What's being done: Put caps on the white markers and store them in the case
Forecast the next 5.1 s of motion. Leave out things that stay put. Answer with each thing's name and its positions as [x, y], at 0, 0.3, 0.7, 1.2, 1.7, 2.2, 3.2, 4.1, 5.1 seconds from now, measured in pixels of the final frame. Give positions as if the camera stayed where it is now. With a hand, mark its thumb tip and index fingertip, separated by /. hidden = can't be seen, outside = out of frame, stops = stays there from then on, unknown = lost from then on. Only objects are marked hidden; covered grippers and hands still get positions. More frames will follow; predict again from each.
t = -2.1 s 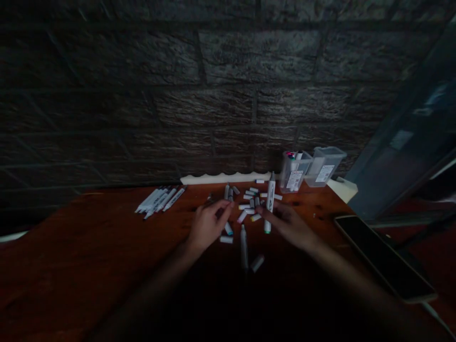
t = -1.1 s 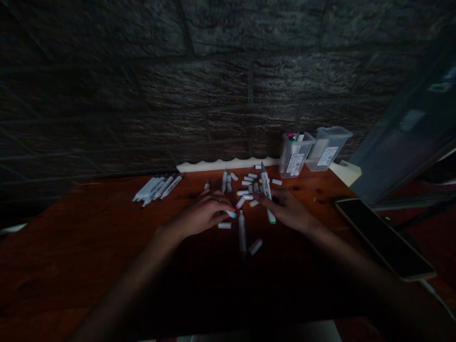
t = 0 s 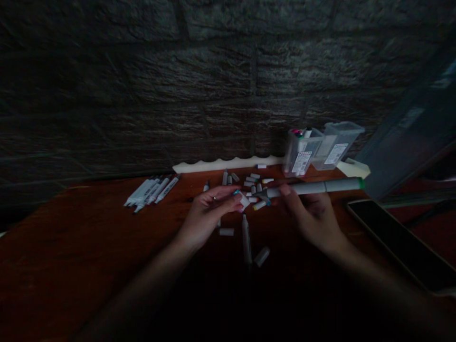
white marker with green ends: [312, 188] [304, 197] [328, 181] [315, 197] [315, 185] [311, 180] [320, 174] [291, 196] [308, 173]
white cap with teal end: [242, 199] [245, 202] [241, 199] [244, 201] [241, 202] [232, 202] [217, 219] stops
white cap with green end: hidden hidden hidden hidden hidden hidden [258, 177] [244, 196] hidden
white cap with green end: [346, 184] [331, 193] [359, 177] [344, 194] [339, 183] [332, 177] [339, 175] [319, 196] [326, 169]
left hand: [240, 200]/[241, 190] [245, 203]/[244, 196] [239, 198]/[237, 192] [244, 202]/[244, 195] [240, 199]/[240, 191] [242, 208]/[242, 199] [255, 181]/[257, 176] [242, 201]/[238, 193] [245, 182]/[242, 183]
right hand: [280, 193]/[272, 196] [268, 207]/[261, 205] [294, 177]/[287, 184] [271, 204]/[269, 199] [281, 184]/[279, 190] [284, 176]/[283, 185] [297, 167]/[290, 168] [268, 200]/[265, 193] [285, 175]/[282, 189]

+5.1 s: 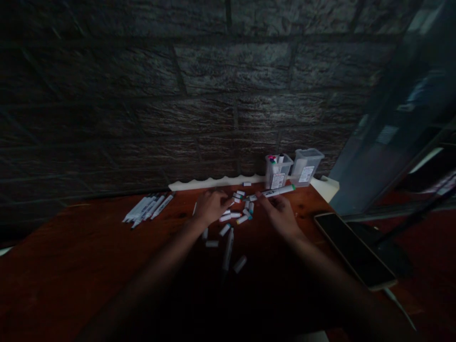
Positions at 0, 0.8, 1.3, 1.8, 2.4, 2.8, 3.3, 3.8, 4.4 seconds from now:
white marker with green ends: [276, 192] [267, 202] [262, 204] [242, 209] [237, 210] [241, 206] [242, 205] [239, 207] [239, 208]
white cap with green end: hidden [224, 201] [233, 205] [227, 214] [222, 215] [223, 213] [223, 212] stops
white cap with green end: [289, 189] [281, 202] [280, 203] [272, 199] [259, 205] [261, 202] [263, 200] [265, 197] [261, 204]
left hand: [231, 199]/[229, 199] [223, 199]/[222, 195] [227, 206]/[225, 201] [226, 219]/[224, 212] [221, 219]/[225, 212] [223, 218]/[226, 211] [224, 217]/[227, 210] [220, 216]/[224, 209] [221, 216]/[224, 208]
right hand: [257, 194]/[258, 205] [252, 205]/[248, 199] [250, 205]/[249, 201] [258, 197]/[255, 201] [251, 204]/[253, 204] [272, 189]/[271, 194] [285, 193]/[286, 191] [272, 193]/[269, 193] [264, 200]/[263, 199]

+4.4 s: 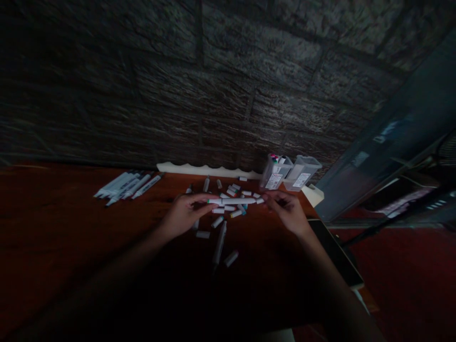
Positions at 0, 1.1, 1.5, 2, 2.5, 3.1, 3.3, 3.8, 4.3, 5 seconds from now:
white marker with green ends: [237, 201] [232, 211] [221, 234] [244, 200] [274, 206] [302, 185] [308, 145] hidden hidden hidden
white cap with green end: [215, 201] [220, 205] [203, 231] hidden hidden hidden hidden hidden hidden hidden
white dual-tip marker: hidden hidden hidden hidden hidden hidden hidden hidden [160, 181] [200, 187]
left hand: [216, 206]/[220, 198] [224, 209]/[226, 192] [205, 187]/[230, 194] [177, 174]/[206, 183] [193, 182]/[214, 196] [194, 187]/[207, 204] [201, 193]/[214, 201] [195, 185]/[198, 190] [168, 190]/[166, 189] [198, 191]/[199, 183]
right hand: [265, 197]/[262, 196] [240, 219]/[234, 218] [224, 241]/[214, 233] [241, 211]/[238, 208] [256, 201]/[263, 216] [295, 172]/[285, 178] [294, 140]/[296, 152] [268, 180]/[266, 188] [251, 197]/[249, 208] [245, 204]/[246, 217]

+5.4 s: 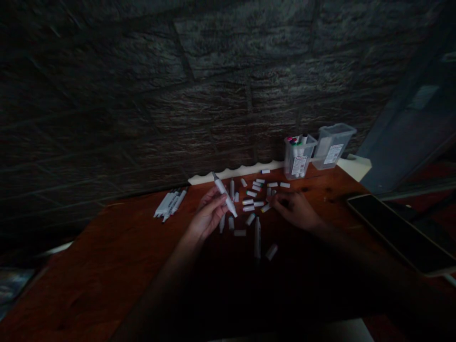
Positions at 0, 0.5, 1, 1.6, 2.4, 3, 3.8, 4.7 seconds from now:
white dual-tip marker: [225, 195] [227, 193] [227, 199] [226, 196] [210, 186] [214, 192] [236, 209] [240, 212]
left hand: [227, 195]/[223, 187] [226, 197]/[226, 185] [229, 202]/[230, 190] [227, 196]/[226, 186] [207, 184]/[205, 179] [213, 185]/[212, 184] [239, 203]/[237, 198] [227, 187]/[228, 180]
right hand: [270, 198]/[274, 209] [276, 191]/[274, 192] [272, 197]/[269, 194] [271, 203]/[268, 201] [272, 200]/[270, 200] [265, 201]/[259, 198] [265, 207]/[263, 204] [266, 201]/[264, 198]

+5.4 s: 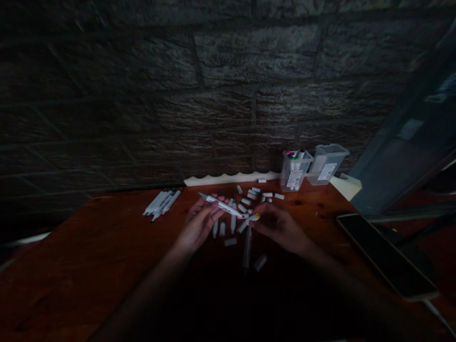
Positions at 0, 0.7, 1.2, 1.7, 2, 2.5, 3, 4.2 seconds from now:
white marker with yellow ends: [222, 206] [221, 203] [227, 206] [249, 195] [274, 179] [254, 203] [250, 212] [236, 239]
white cap with yellow end: [254, 218] [254, 213] [251, 215] hidden hidden hidden [271, 215] [257, 239]
white cap with yellow end: hidden hidden hidden hidden hidden [223, 205] [229, 210] [218, 239]
left hand: [217, 203]/[215, 193] [217, 202]/[216, 192] [225, 208]/[226, 201] [239, 216]/[241, 206] unknown
right hand: [252, 223]/[252, 216] [253, 218]/[255, 211] [251, 223]/[247, 218] [262, 206]/[259, 213] [277, 189]/[274, 200] [263, 210]/[257, 208] [260, 219]/[253, 215] [240, 246]/[239, 244]

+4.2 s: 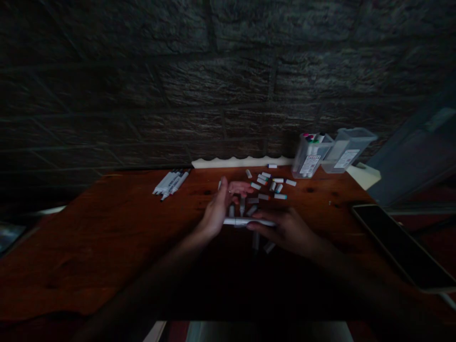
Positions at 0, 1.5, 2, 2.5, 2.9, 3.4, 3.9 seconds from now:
white dual-tip marker: hidden hidden hidden hidden [238, 199] [242, 213] [196, 192]
white cap with orange-yellow end: hidden hidden hidden hidden [283, 173] [260, 189] [188, 174]
left hand: [224, 176]/[249, 187] [207, 173]/[218, 179] unknown
right hand: [252, 229]/[249, 227] [319, 136]/[324, 131] [289, 175]/[284, 173] [279, 183]/[274, 179] [283, 177]/[279, 173] [266, 191]/[262, 181] [263, 172]/[259, 173]

